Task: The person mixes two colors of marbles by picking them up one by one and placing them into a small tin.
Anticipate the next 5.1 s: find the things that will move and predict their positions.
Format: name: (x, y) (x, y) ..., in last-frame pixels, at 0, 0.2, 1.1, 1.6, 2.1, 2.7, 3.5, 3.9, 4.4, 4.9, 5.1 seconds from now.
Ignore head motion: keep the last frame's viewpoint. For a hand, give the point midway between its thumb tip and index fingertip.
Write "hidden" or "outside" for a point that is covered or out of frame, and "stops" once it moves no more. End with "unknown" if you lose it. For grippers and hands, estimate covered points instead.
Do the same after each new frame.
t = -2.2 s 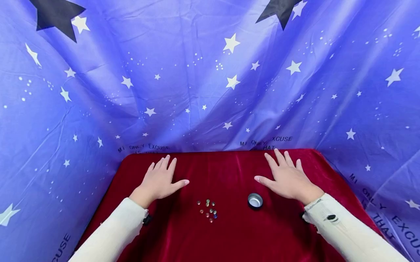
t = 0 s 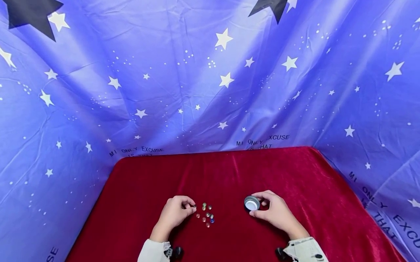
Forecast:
small round metal tin: (252, 204) (247, 206) (246, 209) stops
clear glass marble: (195, 207) (195, 207) (196, 203) (205, 196) (217, 193) (230, 195) (237, 203) (239, 207) (240, 207) (242, 208) (246, 212)
left hand: (200, 209) (200, 209) (200, 205) (210, 199) (222, 196) (235, 197) (243, 204) (245, 208) (246, 208) (245, 205) (245, 204)

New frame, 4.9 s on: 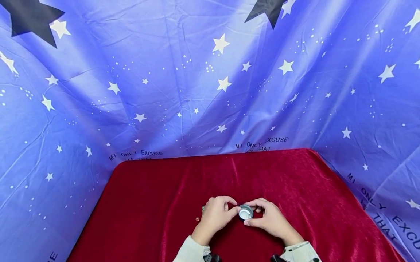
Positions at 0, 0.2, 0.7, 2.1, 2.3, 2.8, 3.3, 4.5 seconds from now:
clear glass marble: (241, 210) (246, 214) (243, 215) (247, 216) stops
left hand: (244, 208) (244, 206) (232, 199) (207, 204) (207, 207) (209, 213) stops

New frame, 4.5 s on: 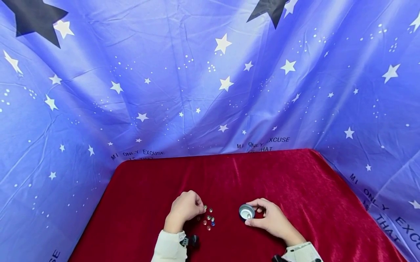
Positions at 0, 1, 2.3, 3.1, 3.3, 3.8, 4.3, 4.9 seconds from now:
yellow-green glass marble: (203, 209) (210, 201) (218, 197) (229, 201) (232, 203) (236, 207) (239, 210) (240, 211)
left hand: (208, 212) (214, 204) (223, 199) (235, 202) (237, 204) (242, 206) (245, 209) (246, 212)

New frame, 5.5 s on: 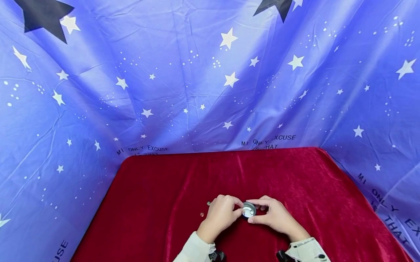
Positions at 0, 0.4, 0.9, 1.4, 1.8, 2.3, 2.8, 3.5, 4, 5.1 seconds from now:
clear amber glass marble: (202, 215) (202, 215) (202, 215) (202, 215) (202, 215) (202, 215) (202, 214) (201, 214) (202, 213) (214, 200)
left hand: (249, 209) (247, 207) (223, 202) (208, 206) (203, 212) (205, 216) (205, 217) (205, 217) (205, 217) (219, 202)

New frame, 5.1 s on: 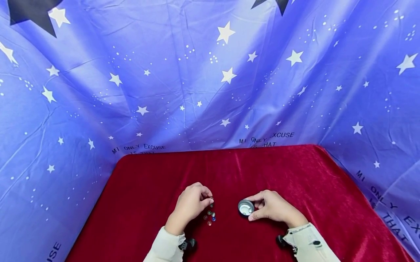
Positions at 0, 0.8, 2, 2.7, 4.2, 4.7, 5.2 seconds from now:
clear amber glass marble: (212, 199) (223, 197) (237, 194) (241, 200) (243, 204) (244, 208) hidden
left hand: (217, 201) (228, 200) (243, 196) (247, 202) (249, 205) (246, 202) (234, 194)

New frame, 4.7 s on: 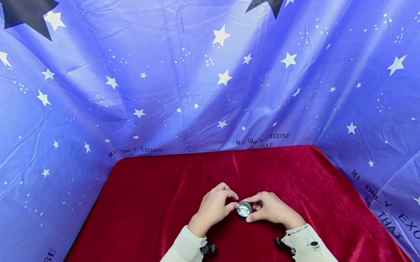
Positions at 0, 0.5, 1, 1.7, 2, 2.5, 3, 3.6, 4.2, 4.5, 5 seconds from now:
greenish glass marble: hidden hidden hidden hidden (205, 204) (204, 204) (204, 205) (204, 204) (207, 201) (210, 200) (216, 199)
left hand: (244, 203) (231, 195) (221, 191) (213, 200) (211, 205) (209, 207) (208, 207) (208, 207) (210, 204) (214, 202) (220, 201)

